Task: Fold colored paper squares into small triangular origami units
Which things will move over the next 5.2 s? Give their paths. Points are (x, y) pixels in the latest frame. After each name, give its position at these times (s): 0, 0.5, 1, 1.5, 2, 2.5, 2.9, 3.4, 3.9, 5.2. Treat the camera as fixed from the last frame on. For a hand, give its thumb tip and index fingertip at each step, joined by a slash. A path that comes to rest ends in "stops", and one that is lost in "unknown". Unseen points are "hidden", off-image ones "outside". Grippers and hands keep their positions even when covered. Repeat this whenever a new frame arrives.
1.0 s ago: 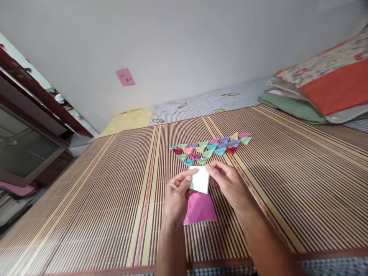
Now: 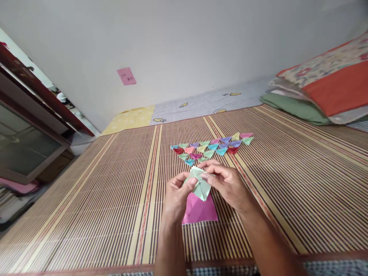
light green origami paper: (200, 183) (198, 182) (199, 182) (200, 184) (200, 185) (201, 184) (200, 184) (198, 181) (198, 182) (197, 163)
left hand: (196, 177)/(199, 179) (195, 173)/(195, 181) (197, 173)/(197, 180) (198, 173)/(194, 179) (198, 173)/(197, 174) (198, 172)/(199, 175) (200, 173)/(199, 175) (192, 171)/(192, 175) (193, 171)/(191, 178) (197, 171)/(195, 179)
right hand: (202, 174)/(202, 182) (200, 173)/(203, 181) (201, 173)/(205, 181) (202, 173)/(208, 182) (202, 172)/(207, 181) (203, 171)/(207, 181) (203, 171)/(208, 181) (197, 174)/(201, 173) (198, 175)/(201, 179) (206, 167)/(204, 166)

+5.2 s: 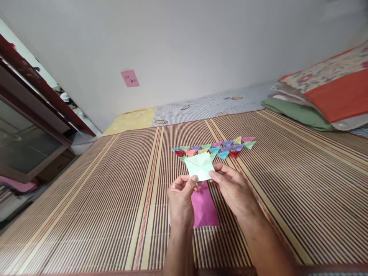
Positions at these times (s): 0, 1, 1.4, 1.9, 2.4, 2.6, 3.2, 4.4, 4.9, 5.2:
light green origami paper: (200, 166) (205, 166) (205, 172) (201, 172) (199, 177) (196, 175) (197, 172) (197, 175) (197, 176) (196, 179)
left hand: (200, 175)/(197, 183) (213, 178)/(213, 189) (204, 177)/(201, 181) (203, 181)/(198, 178) (197, 180)/(195, 180) (195, 178)/(196, 185) (196, 176)/(194, 181) (193, 176)/(191, 184) (194, 176)/(190, 185) (197, 176)/(189, 172)
right hand: (208, 171)/(207, 169) (207, 170)/(205, 169) (203, 177)/(201, 170) (203, 177)/(204, 179) (203, 178)/(203, 180) (202, 175)/(203, 182) (203, 175)/(206, 182) (203, 175)/(206, 184) (204, 176)/(206, 185) (202, 178)/(207, 188)

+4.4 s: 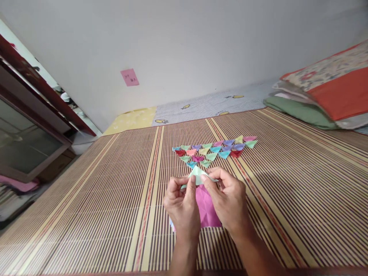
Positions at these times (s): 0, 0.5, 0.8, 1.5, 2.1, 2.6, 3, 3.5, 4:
light green origami paper: (198, 175) (198, 176) (197, 178) (197, 181) (198, 185) (199, 184) (202, 183) (202, 186) (189, 178)
left hand: (194, 176)/(192, 184) (195, 176)/(190, 185) (197, 175)/(189, 172) (194, 175)/(192, 181) (196, 177)/(193, 183) (197, 176)/(194, 183) (198, 176)/(198, 183) (199, 179)/(196, 187) (183, 173)/(181, 184)
right hand: (204, 175)/(207, 184) (205, 176)/(207, 185) (203, 178)/(208, 188) (200, 178)/(204, 168) (201, 180)/(210, 191) (202, 180)/(207, 188) (201, 180)/(203, 185) (198, 185)/(200, 192) (191, 200)/(199, 208)

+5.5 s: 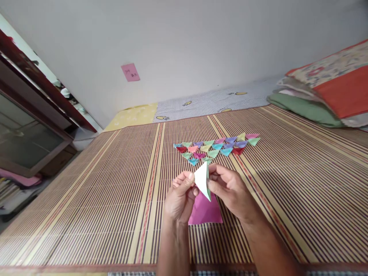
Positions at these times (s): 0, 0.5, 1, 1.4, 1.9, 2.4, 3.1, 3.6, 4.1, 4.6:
light green origami paper: (202, 179) (207, 184) (198, 186) (193, 181) (192, 177) (196, 180) (200, 180) (190, 174) (191, 175) (193, 175)
left hand: (197, 174)/(194, 180) (198, 171)/(199, 183) (197, 173)/(201, 177) (192, 173)/(192, 172) (188, 170)/(189, 167) (195, 170)/(197, 170) (197, 173)/(196, 177) (184, 170)/(182, 173) (185, 169)/(184, 173) (188, 170)/(187, 173)
right hand: (203, 181)/(198, 176) (203, 176)/(197, 177) (206, 177)/(192, 176) (198, 184)/(182, 172) (200, 171)/(198, 174) (200, 174)/(200, 180) (197, 179)/(208, 191) (198, 174)/(204, 183) (199, 175)/(201, 180) (202, 174)/(202, 168)

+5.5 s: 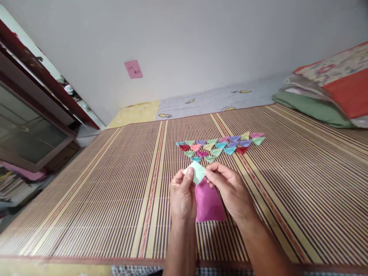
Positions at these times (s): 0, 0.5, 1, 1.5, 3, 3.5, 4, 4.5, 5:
light green origami paper: (197, 172) (200, 175) (203, 178) (195, 176) (204, 176) (209, 180) (214, 172) stops
left hand: (195, 168)/(192, 173) (192, 167)/(197, 177) (198, 169)/(201, 176) (189, 167)/(190, 177) (199, 170)/(197, 173) (199, 168)/(200, 172) (210, 174)/(208, 179) (210, 172)/(207, 177) (206, 170)/(204, 175)
right hand: (205, 169)/(204, 175) (205, 169)/(206, 178) (206, 168)/(207, 176) (200, 176)/(204, 189) (205, 168)/(202, 172) (208, 167)/(207, 173) (217, 160)/(212, 163) (217, 161)/(212, 165) (215, 162)/(212, 167)

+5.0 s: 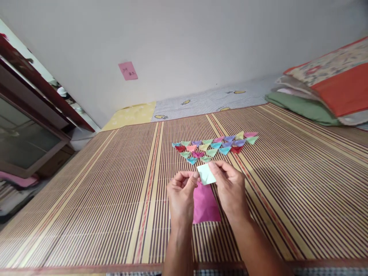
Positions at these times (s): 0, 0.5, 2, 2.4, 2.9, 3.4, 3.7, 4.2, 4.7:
light green origami paper: (206, 174) (204, 175) (201, 177) (201, 177) (203, 180) (205, 183) (203, 184) (202, 185) (197, 178)
left hand: (200, 171)/(199, 176) (204, 173)/(200, 178) (196, 172)/(193, 178) (195, 173)/(186, 176) (197, 172)/(197, 177) (200, 175)/(198, 182) (198, 175)/(196, 182) (198, 178)/(195, 183) (194, 175)/(188, 175)
right hand: (209, 163)/(207, 167) (207, 163)/(205, 169) (203, 167)/(205, 179) (199, 169)/(199, 175) (199, 173)/(201, 181) (198, 174)/(200, 181) (197, 172)/(201, 181) (197, 171)/(201, 183) (199, 175)/(202, 174)

